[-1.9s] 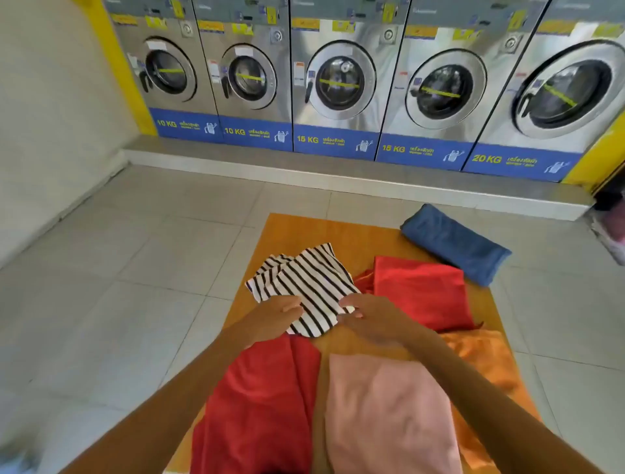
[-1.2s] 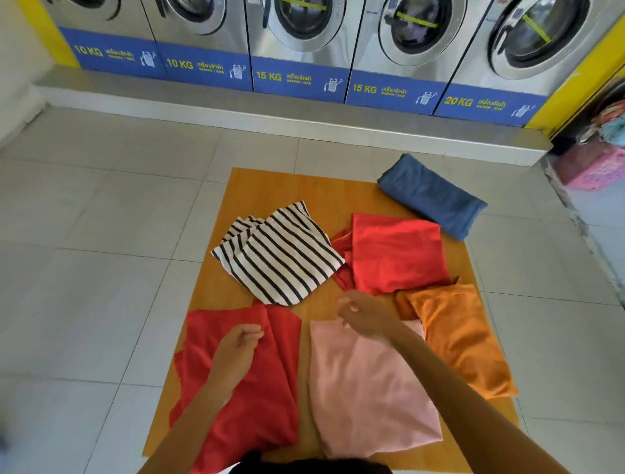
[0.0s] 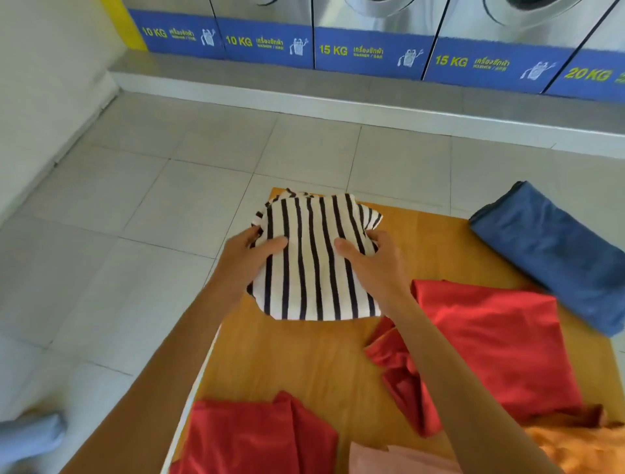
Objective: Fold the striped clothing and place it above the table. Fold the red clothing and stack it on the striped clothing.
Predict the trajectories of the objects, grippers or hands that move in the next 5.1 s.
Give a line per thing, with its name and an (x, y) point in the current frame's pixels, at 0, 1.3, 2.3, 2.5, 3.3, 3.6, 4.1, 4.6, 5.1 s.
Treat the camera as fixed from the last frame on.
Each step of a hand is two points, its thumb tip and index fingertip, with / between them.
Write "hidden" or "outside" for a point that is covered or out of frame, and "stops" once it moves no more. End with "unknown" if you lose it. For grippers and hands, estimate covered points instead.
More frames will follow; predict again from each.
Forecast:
black and white striped garment: (314, 256) (296, 267) stops
red garment: (259, 440) outside (293, 472) (292, 468) (301, 253) (315, 240) (319, 216) (314, 224) (323, 211)
left hand: (284, 242)/(278, 227) (220, 462)/(199, 438) (198, 447)/(193, 438) (205, 450)/(183, 447) (239, 214)/(235, 212) (279, 221)/(257, 208) (269, 186)/(258, 171) (272, 209)/(247, 219) (290, 177)/(287, 182)
right hand: (340, 240)/(361, 231) outside/(309, 432) (310, 451)/(322, 423) (309, 434)/(320, 410) (331, 244)/(337, 238) (342, 230)/(354, 237) (352, 180)/(360, 174) (367, 232)/(362, 262) (298, 229)/(285, 232)

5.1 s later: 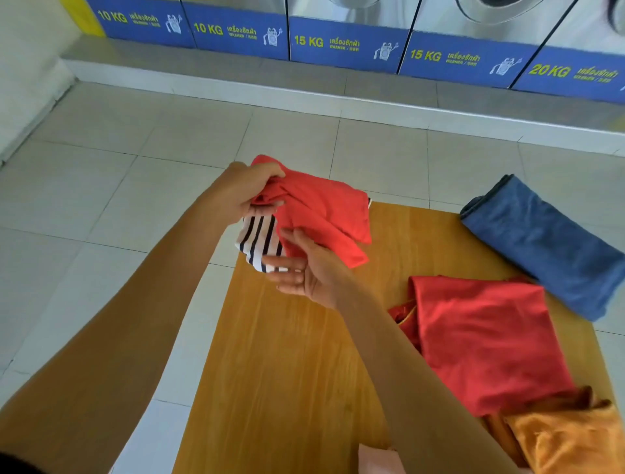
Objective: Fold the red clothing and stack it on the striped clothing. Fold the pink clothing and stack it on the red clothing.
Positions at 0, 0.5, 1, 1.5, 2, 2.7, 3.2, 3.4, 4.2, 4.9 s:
red garment: (317, 210) (318, 193) (307, 218) (307, 228) (307, 192) (321, 247) stops
pink garment: (380, 461) (380, 461) (380, 461) (380, 461) (380, 461) (380, 461) outside outside outside (294, 207)
left hand: (285, 175)/(281, 181) (277, 194)/(270, 189) (266, 234)/(253, 226) (262, 232)/(251, 232) (252, 195)/(243, 204) (257, 297)/(260, 301) outside outside/(373, 452) (272, 411)/(269, 410) (269, 160)/(264, 176)
right hand: (295, 230)/(280, 234) (408, 210)/(374, 198) (346, 208)/(351, 216) (352, 254)/(363, 267) (347, 189)/(357, 185) (380, 296)/(377, 297) (489, 440)/(487, 439) outside (348, 431)/(362, 412) (334, 183)/(346, 182)

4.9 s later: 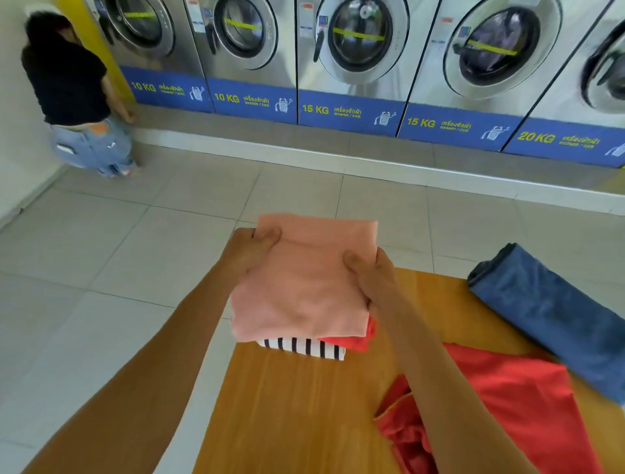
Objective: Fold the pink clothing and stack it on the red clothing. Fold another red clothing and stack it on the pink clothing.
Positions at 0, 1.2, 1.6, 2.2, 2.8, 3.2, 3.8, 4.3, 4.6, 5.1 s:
red garment with yellow trim: (503, 410) (503, 410) (503, 410) outside outside outside outside outside outside outside
left hand: (281, 230)/(275, 244) (297, 277)/(293, 252) (310, 311)/(308, 294) (375, 425)/(358, 393) outside outside (376, 461)/(369, 455) (357, 454)/(357, 436) outside outside/(350, 472)
right hand: (343, 254)/(354, 251) (330, 295)/(351, 268) (461, 376)/(481, 367) outside outside outside outside outside outside outside

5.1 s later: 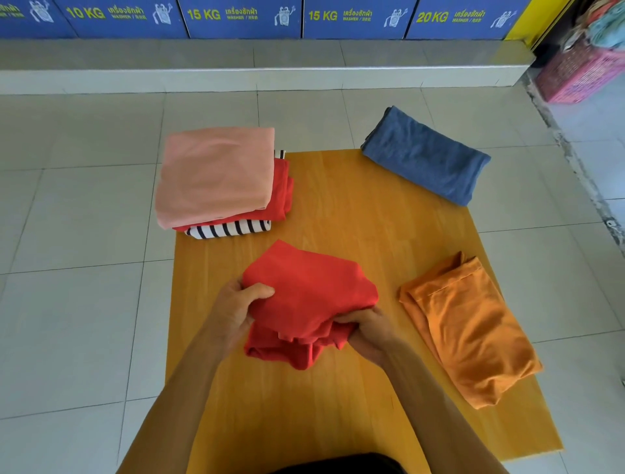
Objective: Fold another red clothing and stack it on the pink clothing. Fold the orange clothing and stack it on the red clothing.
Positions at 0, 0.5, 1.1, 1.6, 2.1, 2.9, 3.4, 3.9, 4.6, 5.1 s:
red garment with yellow trim: (308, 298) (301, 310) (306, 310) (296, 312) (270, 312) (229, 228) (217, 171) (215, 171) stops
left hand: (277, 292)/(277, 282) (257, 308)/(248, 312) (270, 292)/(262, 272) (300, 321)/(292, 292) (239, 307)/(206, 311) (164, 195)/(189, 218) (166, 147)/(182, 168) (159, 154)/(174, 169) (229, 254)/(229, 245) (368, 296)/(368, 297)
right hand: (333, 329)/(328, 308) (340, 356)/(338, 334) (338, 303)/(352, 269) (310, 299)/(317, 270) (318, 286)/(333, 289) (274, 192)/(269, 190) (250, 145)/(249, 160) (254, 151)/(253, 161) (311, 248)/(304, 248) (433, 306)/(426, 305)

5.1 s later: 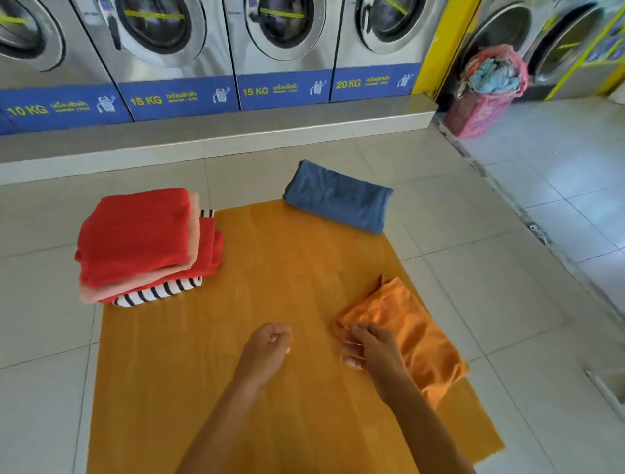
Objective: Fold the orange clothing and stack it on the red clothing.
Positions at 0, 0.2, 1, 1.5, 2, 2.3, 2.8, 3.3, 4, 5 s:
orange garment: (410, 337) (410, 337) (388, 389) (393, 390) (387, 388) (389, 390) (383, 391) (374, 394) (378, 405) (164, 282)
left hand: (291, 331)/(294, 332) (347, 353)/(348, 355) (352, 347)/(342, 352) (342, 358)/(355, 358) (339, 376)/(333, 359) (336, 368)/(336, 357) (298, 386)/(288, 384) (312, 382)/(315, 399) (314, 376)/(318, 391) (86, 258)/(106, 272)
right hand: (352, 328)/(346, 328) (415, 317)/(410, 316) (358, 382)/(345, 347) (366, 392)/(349, 360) (357, 380)/(344, 352) (355, 391)/(345, 349) (348, 405)/(336, 365) (389, 368)/(389, 333) (397, 352)/(397, 361) (210, 236)/(211, 244)

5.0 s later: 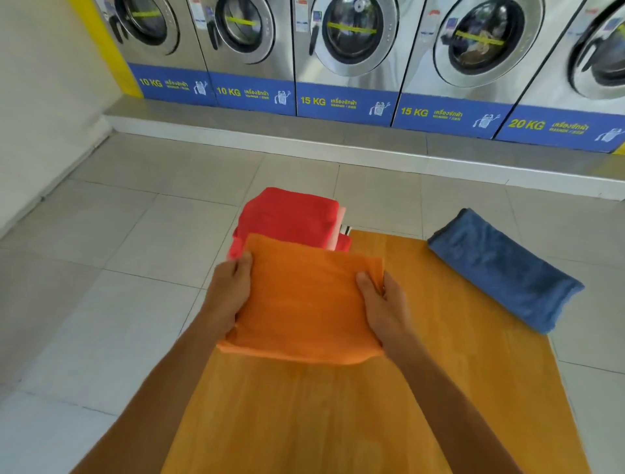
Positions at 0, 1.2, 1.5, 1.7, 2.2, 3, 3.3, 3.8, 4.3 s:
orange garment: (305, 301) (280, 229) (285, 234) (283, 231) (288, 230) (278, 232) (279, 234) stops
left hand: (250, 248)/(260, 266) (286, 217)/(281, 198) (278, 215)/(273, 195) (279, 217)/(273, 196) (338, 198)/(328, 210) (279, 220)/(281, 195) (259, 207)/(249, 200) (240, 206)/(239, 212) (263, 206)/(257, 193)
right hand: (360, 270)/(357, 278) (281, 220)/(286, 200) (340, 226)/(348, 237) (347, 210)/(344, 231) (319, 239)/(315, 252) (287, 211)/(293, 195) (282, 222)/(296, 202) (267, 230)/(269, 209) (275, 232)/(278, 214)

